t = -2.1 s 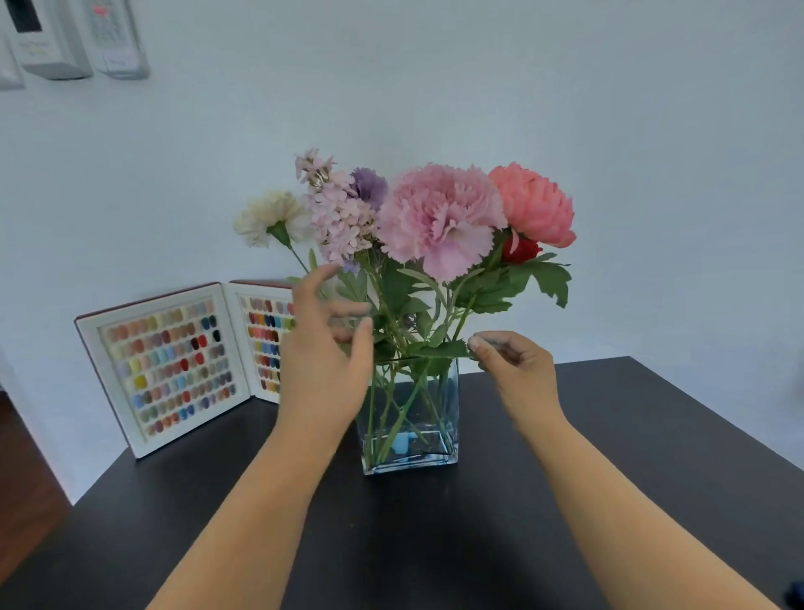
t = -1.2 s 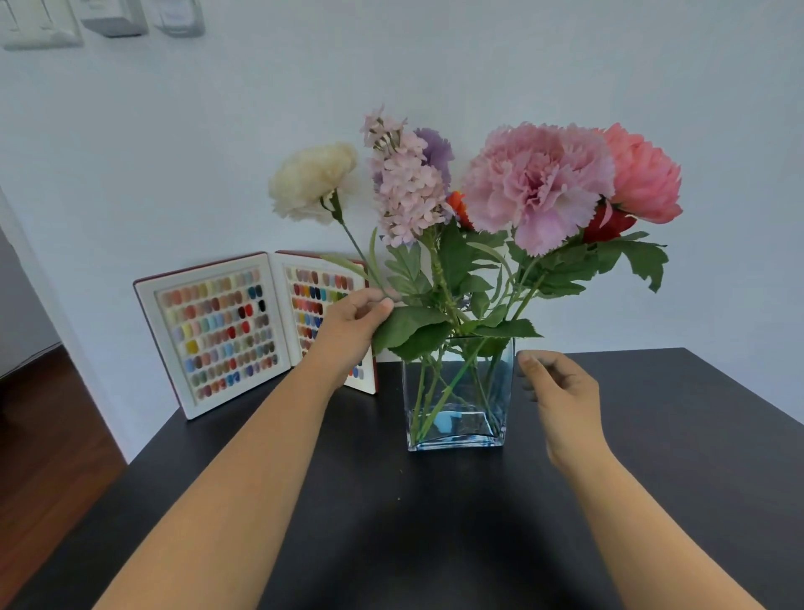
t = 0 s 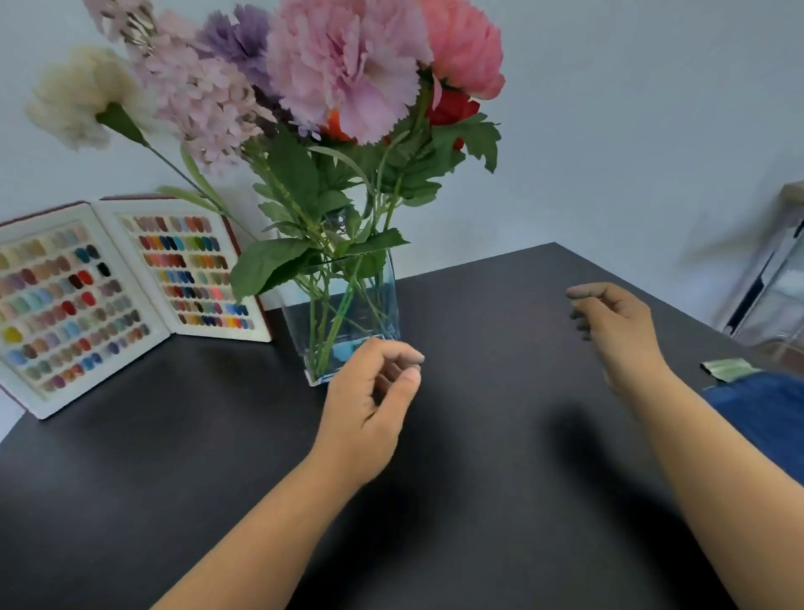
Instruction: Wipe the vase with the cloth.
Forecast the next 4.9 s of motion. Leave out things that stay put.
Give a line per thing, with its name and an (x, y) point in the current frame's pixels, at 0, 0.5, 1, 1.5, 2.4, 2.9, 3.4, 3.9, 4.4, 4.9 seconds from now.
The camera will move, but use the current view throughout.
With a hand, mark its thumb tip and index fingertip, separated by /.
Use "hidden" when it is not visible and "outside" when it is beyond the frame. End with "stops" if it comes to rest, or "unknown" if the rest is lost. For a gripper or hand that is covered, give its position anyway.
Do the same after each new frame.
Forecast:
dark blue cloth: (766, 415) (766, 415) (795, 451) (789, 448) (489, 351) (358, 305) (312, 318) (308, 316) (323, 383) (334, 318)
left hand: (414, 368)/(425, 362) (645, 411)/(660, 409) (733, 408)/(719, 373) (731, 409)/(716, 360) (405, 358)/(415, 350) (270, 337)/(276, 331) (257, 320)/(298, 310) (256, 320)/(297, 315) (257, 324)/(295, 317) (268, 325)/(299, 318)
right hand: (581, 305)/(567, 296) (770, 386)/(749, 373) outside (789, 425)/outside (495, 362)/(486, 295) (401, 304)/(359, 286) (353, 309)/(315, 299) (342, 303)/(314, 296) (355, 384)/(321, 373) (366, 319)/(337, 300)

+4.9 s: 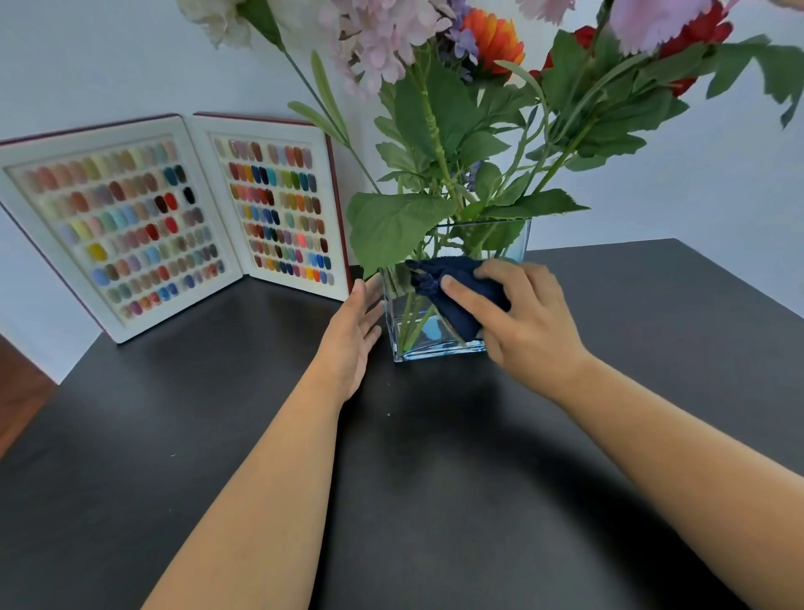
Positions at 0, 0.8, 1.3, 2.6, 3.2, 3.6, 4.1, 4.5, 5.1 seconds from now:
dark blue cloth: (460, 289) (458, 286) (488, 252) (492, 313) (495, 321) (506, 304) (440, 351) (427, 354) (438, 350)
left hand: (366, 283)/(391, 279) (375, 285)/(394, 278) (419, 323)/(388, 269) (405, 337)/(391, 284) (398, 332)/(386, 278) (398, 332)/(386, 281) (397, 331)/(384, 282) (398, 331)/(389, 281) (398, 328)/(365, 281)
right hand: (488, 295)/(455, 268) (482, 297)/(443, 277) (518, 254)/(475, 245) (522, 314)/(492, 323) (531, 318)/(497, 331) (540, 313)/(502, 313) (464, 370)/(441, 365) (455, 382)/(424, 372) (466, 370)/(439, 365)

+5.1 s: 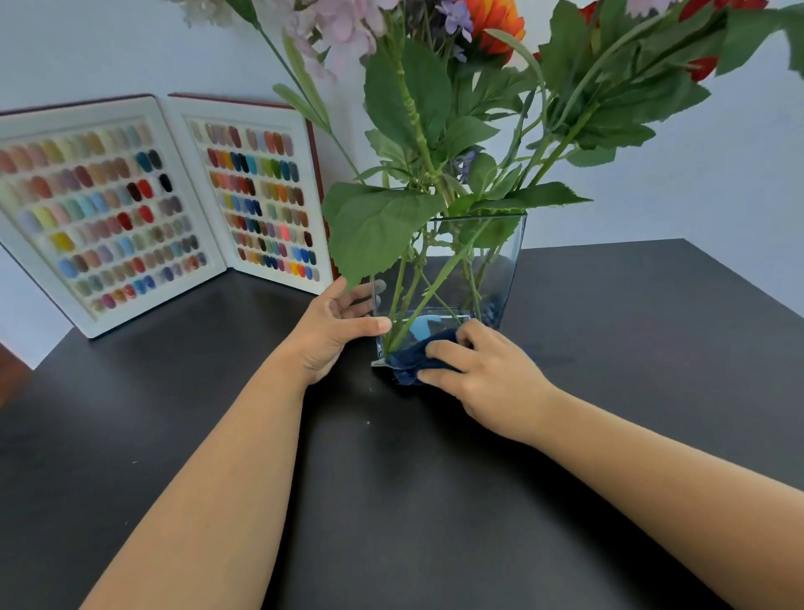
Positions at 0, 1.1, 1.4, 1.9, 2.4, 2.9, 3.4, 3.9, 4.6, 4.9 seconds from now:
dark blue cloth: (425, 356) (432, 252) (387, 302) (447, 245) (454, 334) (489, 324) (468, 306) (455, 324) (465, 332) (500, 241)
left hand: (383, 331)/(352, 279) (373, 312)/(369, 273) (332, 260)/(369, 272) (363, 286)/(374, 273) (386, 312)/(365, 273) (375, 320)/(355, 277) (390, 316)/(373, 276) (391, 323)/(376, 279) stops
right hand: (454, 378)/(426, 371) (467, 258)/(426, 262) (422, 311)/(392, 313) (482, 257)/(447, 258) (498, 330)/(466, 338) (523, 291)/(484, 280) (499, 287)/(483, 260) (480, 333)/(453, 317) (488, 348)/(464, 323) (521, 252)/(498, 224)

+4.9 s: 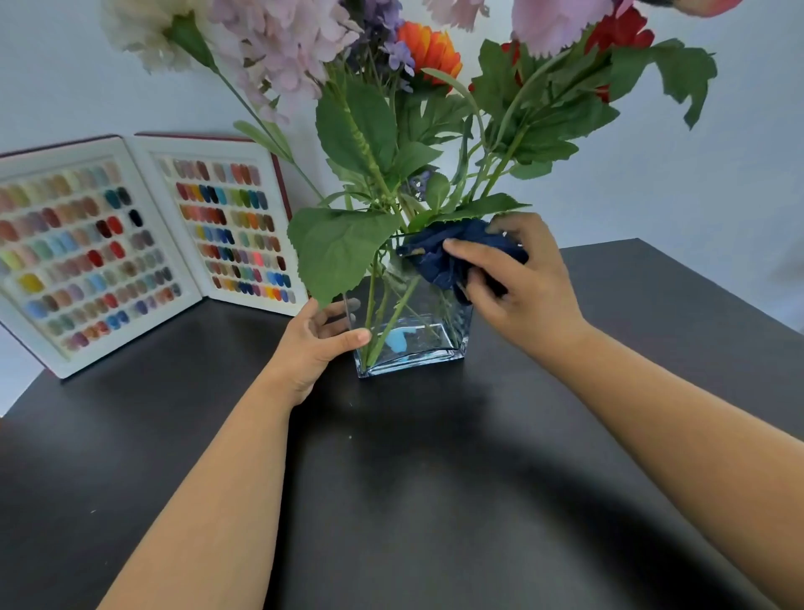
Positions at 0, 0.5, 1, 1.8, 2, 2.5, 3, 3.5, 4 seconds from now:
dark blue cloth: (460, 253) (439, 351) (417, 364) (462, 355) (435, 301) (350, 317) (392, 275) (404, 359) (432, 288)
left hand: (370, 342)/(351, 293) (367, 340)/(351, 290) (370, 337)/(349, 293) (368, 334)/(345, 286) (372, 340)/(348, 295) (360, 366)/(355, 305) (341, 341)/(354, 292) (344, 350)/(350, 293) (353, 344)/(352, 296)
right hand: (480, 262)/(457, 237) (462, 356)/(435, 344) (444, 378)/(418, 359) (491, 368)/(474, 355) (462, 314)/(433, 293) (383, 336)/(358, 304) (422, 285)/(391, 260) (437, 371)/(408, 354) (458, 304)/(431, 281)

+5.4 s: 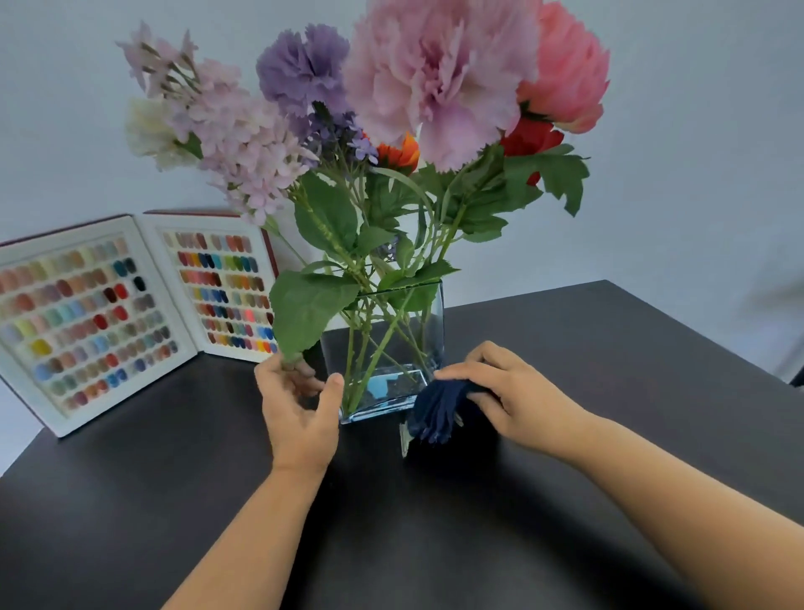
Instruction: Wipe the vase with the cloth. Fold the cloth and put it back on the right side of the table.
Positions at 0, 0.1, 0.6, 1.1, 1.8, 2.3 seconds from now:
dark blue cloth: (445, 407) (457, 413) (631, 465) outside outside outside
left hand: (336, 376)/(303, 352) (378, 398)/(355, 372) (578, 435)/(579, 415) outside outside outside
right hand: (476, 391)/(436, 372) (478, 389)/(443, 377) (644, 417)/(624, 381) outside outside outside

